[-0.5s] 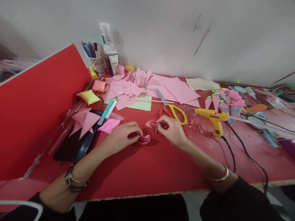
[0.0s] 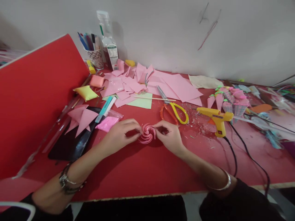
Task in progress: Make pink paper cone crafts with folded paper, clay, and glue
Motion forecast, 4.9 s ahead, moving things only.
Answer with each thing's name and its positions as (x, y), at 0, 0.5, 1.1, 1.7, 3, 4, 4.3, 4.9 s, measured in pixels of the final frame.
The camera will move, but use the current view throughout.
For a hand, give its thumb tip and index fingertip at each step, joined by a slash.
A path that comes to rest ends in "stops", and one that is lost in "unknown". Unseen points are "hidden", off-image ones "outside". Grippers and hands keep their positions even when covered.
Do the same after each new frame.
curled pink folded paper piece: (145, 138) (143, 135) (144, 138) (147, 145) stops
curled pink folded paper piece: (150, 130) (150, 128) (150, 133) (153, 141) (152, 140) (150, 143) stops
left hand: (140, 132)/(141, 134) (139, 129)/(139, 131) (140, 132)/(141, 137) (143, 138)/(143, 142) (144, 139)/(144, 143) (142, 138)/(142, 141) (142, 139)/(142, 141) (145, 140)/(144, 143)
right hand: (152, 129)/(151, 130) (154, 129)/(150, 128) (161, 130)/(157, 131) (154, 136)/(151, 138) (154, 136)/(152, 140) (152, 138)/(151, 142) stops

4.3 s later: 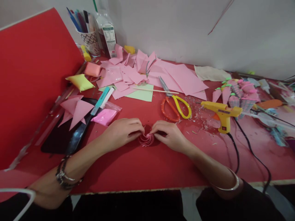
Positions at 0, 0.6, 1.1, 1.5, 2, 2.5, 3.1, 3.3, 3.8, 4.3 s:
curled pink folded paper piece: (145, 141) (146, 140) (145, 141) (145, 141) (145, 141) (148, 138) (146, 138) (146, 138) (147, 135) (148, 132)
curled pink folded paper piece: (150, 138) (151, 138) (149, 138) (150, 138) (149, 140) (150, 135) (149, 136) (148, 137) (149, 134) (150, 131)
left hand: (141, 133)/(141, 136) (144, 135)/(143, 138) (145, 135)/(143, 139) (144, 135)/(142, 140) (145, 134)/(142, 138) (144, 133)/(143, 138) (144, 132)/(141, 135) (143, 130)/(144, 132) (147, 134)/(145, 134) (147, 133)/(144, 134)
right hand: (152, 133)/(151, 138) (152, 135)/(152, 137) (152, 133)/(150, 137) (152, 134)/(151, 138) (152, 135)/(150, 140) (153, 136)/(152, 142) (151, 140)/(151, 144) (152, 137)/(152, 140) (153, 134)/(156, 140) (153, 134)/(150, 135)

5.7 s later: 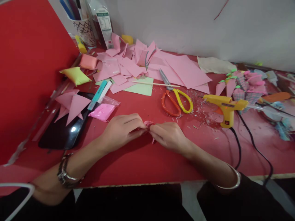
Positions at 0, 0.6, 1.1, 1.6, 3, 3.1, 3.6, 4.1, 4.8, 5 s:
curled pink folded paper piece: (147, 125) (147, 125) (148, 126) (148, 127) (142, 128) (142, 129) (144, 133) (143, 132) (145, 133) (146, 131)
curled pink folded paper piece: (150, 125) (150, 125) (150, 125) (150, 125) (145, 129) (145, 130) (146, 134) (145, 133) (147, 134) (149, 131)
left hand: (147, 129)/(143, 131) (147, 130)/(142, 132) (147, 129)/(143, 131) (146, 128)/(143, 132) (146, 134)/(150, 109) (146, 134)/(151, 110) (147, 136)/(153, 114) (146, 136)/(157, 117) (147, 142)/(150, 122) (148, 146)/(149, 117)
right hand: (151, 130)/(154, 137) (151, 132)/(154, 140) (150, 132)/(152, 136) (151, 130)/(150, 135) (150, 140)/(145, 128) (150, 141)/(145, 128) (147, 141)/(144, 126) (146, 138)/(143, 128) (152, 131)/(150, 127) (153, 129)/(151, 125)

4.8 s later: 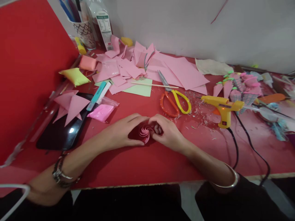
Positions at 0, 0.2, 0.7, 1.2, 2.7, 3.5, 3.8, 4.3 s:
curled pink folded paper piece: (144, 133) (145, 131) (145, 131) (142, 128) (151, 125) (143, 129) (143, 128) (141, 123)
curled pink folded paper piece: (146, 134) (147, 132) (147, 131) (144, 129) (153, 126) (145, 130) (146, 128) (145, 123)
left hand: (146, 143)/(149, 122) (147, 146)/(148, 118) (149, 139)/(150, 114) (143, 132)/(150, 113) (145, 138)/(152, 118) (145, 131)/(151, 120) (144, 133)/(148, 121) (147, 138)/(144, 103)
right hand: (151, 132)/(149, 127) (152, 129)/(150, 125) (153, 129)/(150, 127) (149, 136)/(145, 124) (147, 135)/(153, 131) (147, 138)/(144, 131) (157, 123)/(153, 114) (159, 118)/(156, 117)

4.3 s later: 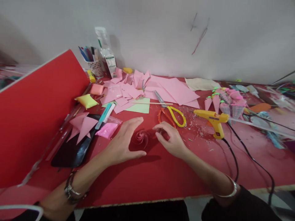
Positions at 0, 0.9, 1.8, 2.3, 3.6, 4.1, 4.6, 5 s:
yellow hot glue gun: (214, 120) (214, 120) (214, 120) (214, 120) (214, 120) (215, 119) (222, 115) (197, 120)
pink paper cone: (86, 127) hidden (146, 143) (147, 155) (137, 135) (131, 127) stops
right hand: (157, 133)/(154, 132) (157, 135)/(153, 138) (150, 154)/(145, 151) (147, 163)/(147, 165) (218, 132)/(224, 137) (214, 127)/(214, 128) (216, 125)/(219, 127) (186, 130)/(198, 132)

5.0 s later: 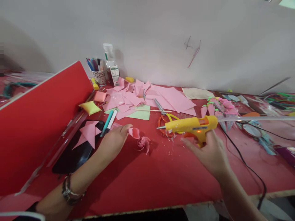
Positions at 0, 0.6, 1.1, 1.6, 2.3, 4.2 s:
yellow hot glue gun: (194, 126) (166, 132) (166, 133) (169, 132) (171, 130) (171, 131)
pink paper cone: (134, 133) (134, 136) stops
left hand: (124, 132)/(129, 127) (131, 136)/(131, 136) (129, 135)/(129, 134) (130, 134)/(129, 133) (131, 138)/(131, 137) (131, 138)/(129, 142)
right hand: (185, 136)/(195, 138) (167, 138)/(170, 130) (170, 140)/(170, 134) (178, 139)/(173, 136) (180, 136)/(174, 130) (178, 138)/(173, 130)

